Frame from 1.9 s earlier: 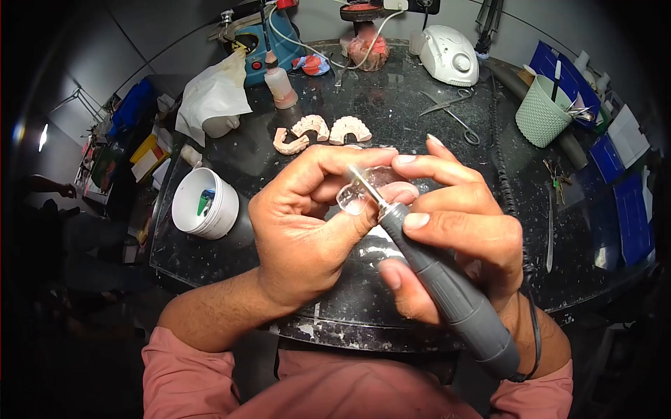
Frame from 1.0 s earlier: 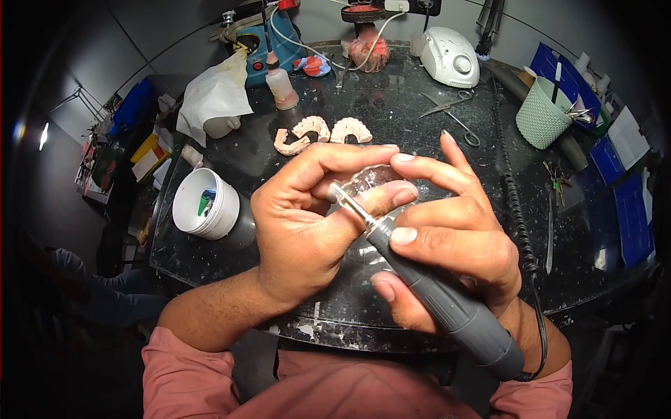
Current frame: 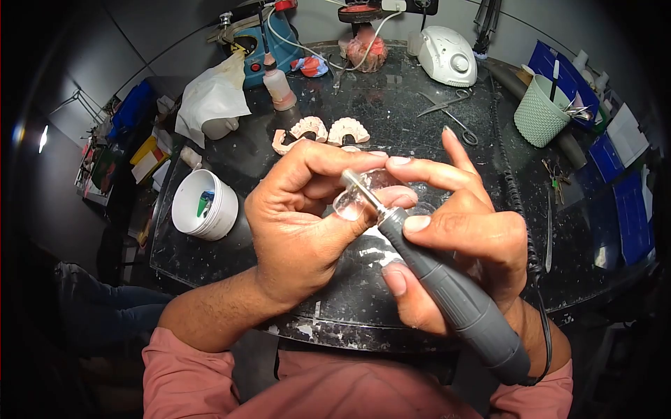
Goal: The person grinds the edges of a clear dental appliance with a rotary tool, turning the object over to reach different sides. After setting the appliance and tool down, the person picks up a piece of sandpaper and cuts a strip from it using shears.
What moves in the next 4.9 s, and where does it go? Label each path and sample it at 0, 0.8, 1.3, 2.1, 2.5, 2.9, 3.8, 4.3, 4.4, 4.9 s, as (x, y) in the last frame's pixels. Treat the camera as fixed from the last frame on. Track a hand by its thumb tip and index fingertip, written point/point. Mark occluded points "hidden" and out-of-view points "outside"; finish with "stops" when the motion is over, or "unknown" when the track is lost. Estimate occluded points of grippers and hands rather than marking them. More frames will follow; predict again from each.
clear dental appliance: (362, 192) (357, 190) (357, 193) (407, 148) (407, 158) (404, 165) (409, 145) stops
gray rotary tool handpiece: (453, 291) (451, 292) (455, 293) (521, 192) (522, 203) (518, 200) (483, 242) (484, 237) (486, 241) (485, 245)
left hand: (381, 201)/(372, 165) (379, 197)/(360, 160) (381, 195)/(334, 163) (363, 162)/(380, 131) (364, 151)/(392, 153) (368, 154)/(401, 166) (362, 155)/(397, 142) (364, 159)/(396, 142) (367, 161)/(396, 142) (376, 168)/(398, 145)
right hand: (385, 269)/(423, 224) (391, 264)/(429, 224) (396, 262)/(434, 217) (452, 162)/(463, 125) (446, 166)/(466, 131) (444, 161)/(459, 131) (426, 208)/(461, 166) (431, 206)/(464, 162) (430, 210)/(460, 167) (428, 209)/(471, 162)

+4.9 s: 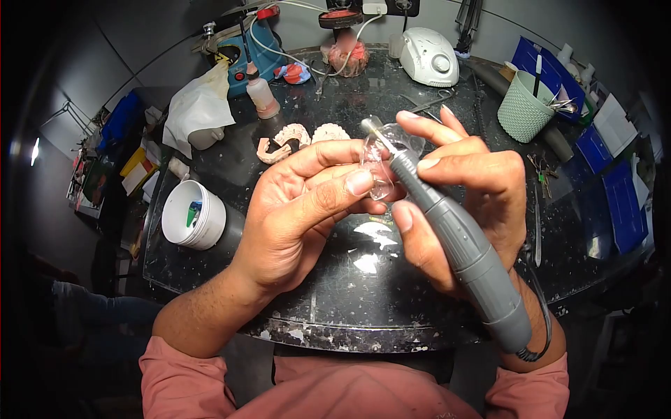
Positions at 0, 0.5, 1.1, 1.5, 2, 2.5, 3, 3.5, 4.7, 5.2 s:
clear dental appliance: (384, 153) (380, 149) (383, 151) (382, 153) (383, 156) (395, 200) (385, 173) (381, 166) (371, 167) (376, 171)
gray rotary tool handpiece: (463, 243) (461, 244) (464, 243) (471, 245) (514, 217) (494, 217) (493, 235) (467, 250) (446, 268) (451, 272)
left hand: (352, 173)/(375, 148) (353, 176)/(368, 144) (357, 183)/(371, 145) (360, 184)/(371, 147) (367, 197)/(379, 150) (369, 184)/(396, 186) (350, 169)/(382, 155) (346, 167)/(375, 147) (351, 173)/(368, 148) (354, 186)/(362, 152)
right hand: (406, 211)/(444, 162) (404, 211)/(440, 168) (410, 205)/(448, 161) (412, 205)/(449, 164) (460, 148)/(478, 108) (419, 175)/(436, 136) (431, 200)/(435, 140) (410, 208)/(427, 168) (386, 230)/(413, 196) (391, 240)/(414, 203)

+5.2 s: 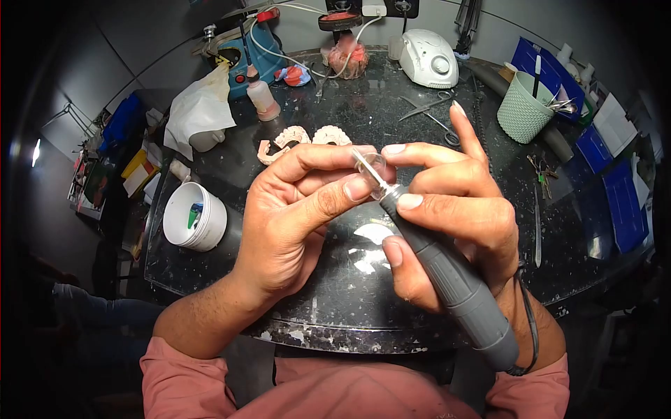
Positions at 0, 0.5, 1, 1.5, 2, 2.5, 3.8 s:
clear dental appliance: (374, 173) (376, 169) (374, 168) (383, 165) (367, 135) (372, 138) (363, 140)
gray rotary tool handpiece: (449, 272) (453, 274) (454, 273) (489, 260) (468, 253) (480, 254) (446, 288)
left hand: (353, 188)/(360, 154) (355, 196)/(347, 160) (356, 198)/(343, 157) (355, 193)/(342, 128) (334, 172)/(332, 132) (343, 187)/(333, 149) (352, 197)/(334, 167)
right hand: (390, 241)/(411, 204) (386, 245)/(423, 201) (389, 240)/(429, 198) (423, 235)/(484, 171) (410, 221)/(436, 174) (413, 227)/(436, 175) (385, 254)/(404, 220)

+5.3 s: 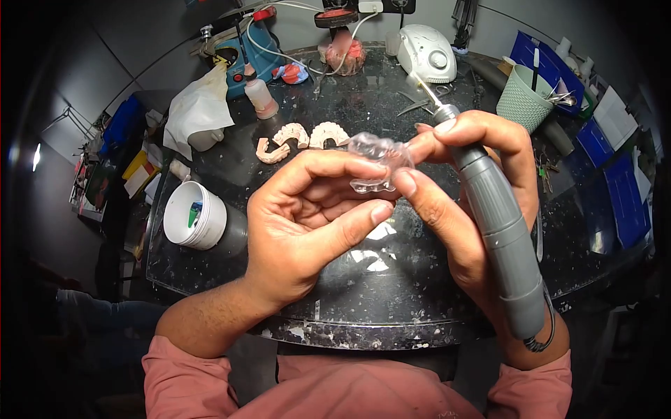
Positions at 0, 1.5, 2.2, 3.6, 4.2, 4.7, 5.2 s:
clear dental appliance: (377, 160) (375, 189) (374, 183) (339, 172) (376, 194) (372, 189) (392, 149)
gray rotary tool handpiece: (497, 220) (486, 216) (476, 256) (438, 284) (431, 293) (492, 193) (489, 157)
left hand: (371, 209)/(368, 163) (338, 171)/(363, 144) (358, 196)/(335, 158) (339, 186)/(321, 142) (362, 211)/(329, 138) (351, 188)/(342, 158) (344, 155)/(370, 137)
right hand: (411, 182)/(449, 126) (399, 186)/(419, 143) (419, 249)/(454, 166) (365, 270)/(390, 221) (364, 274)/(389, 224) (403, 179)/(405, 134) (415, 144)/(417, 106)

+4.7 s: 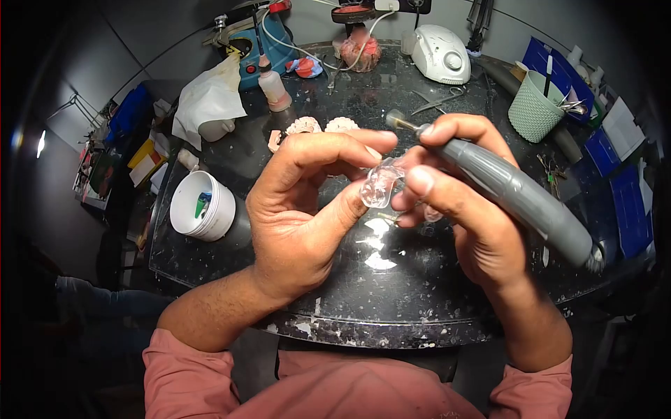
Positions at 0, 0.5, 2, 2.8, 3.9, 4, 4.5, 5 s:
clear dental appliance: (390, 186) (410, 147) (396, 176) stops
gray rotary tool handpiece: (512, 195) (507, 153) (478, 155) (454, 240) (503, 180) stops
dark gray sandpaper piece: hidden hidden hidden hidden (289, 177) (297, 180) (292, 129) (331, 135)
metal shears: (437, 104) (437, 104) (437, 104) (437, 104) (437, 104) (437, 104) (439, 106) (437, 140)
left hand: (373, 184)/(367, 152) (366, 150)/(391, 134) (374, 164)/(380, 139) (358, 141)/(378, 148) (283, 184)/(272, 170) (292, 189)/(279, 175) (280, 125)/(299, 102) (320, 139)/(328, 127)
right hand: (427, 177)/(429, 133) (437, 143)/(438, 106) (452, 138)/(423, 142) (406, 193)/(403, 179) (495, 201)/(526, 205) (500, 165)/(527, 169) (445, 119)/(448, 103) (427, 133)/(430, 110)

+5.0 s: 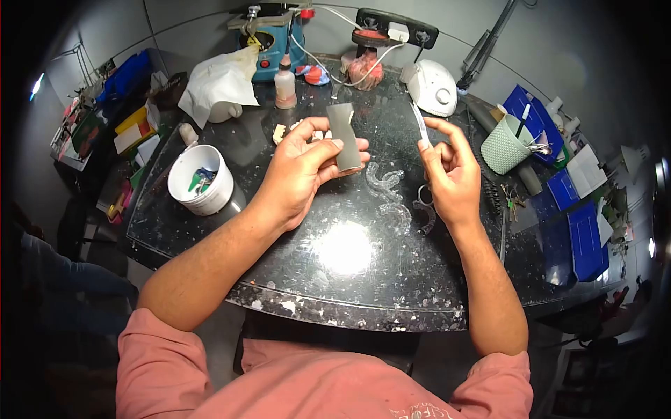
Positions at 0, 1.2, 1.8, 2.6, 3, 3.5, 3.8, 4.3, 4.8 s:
dark gray sandpaper piece: (344, 137) (331, 136) (318, 111) (333, 108) stops
metal shears: (426, 157) (358, 152) (380, 167) (399, 169) (377, 183) (377, 184) (375, 183) (373, 176) (372, 169)
left hand: (337, 139)/(341, 130) (345, 140)/(348, 124) (310, 94)/(342, 109) (344, 130)/(341, 118) (342, 129)/(341, 115) (341, 134)/(341, 120) (341, 134)/(341, 120) (340, 133)/(340, 117) (332, 122)/(340, 121)
right hand: (418, 151)/(423, 133) (380, 187)/(383, 160) (348, 231)/(379, 191) (351, 226)/(380, 190) (341, 255)/(370, 198) (343, 254)/(361, 186) (340, 251)/(368, 196) (341, 244)/(372, 201) (345, 232)/(383, 211)

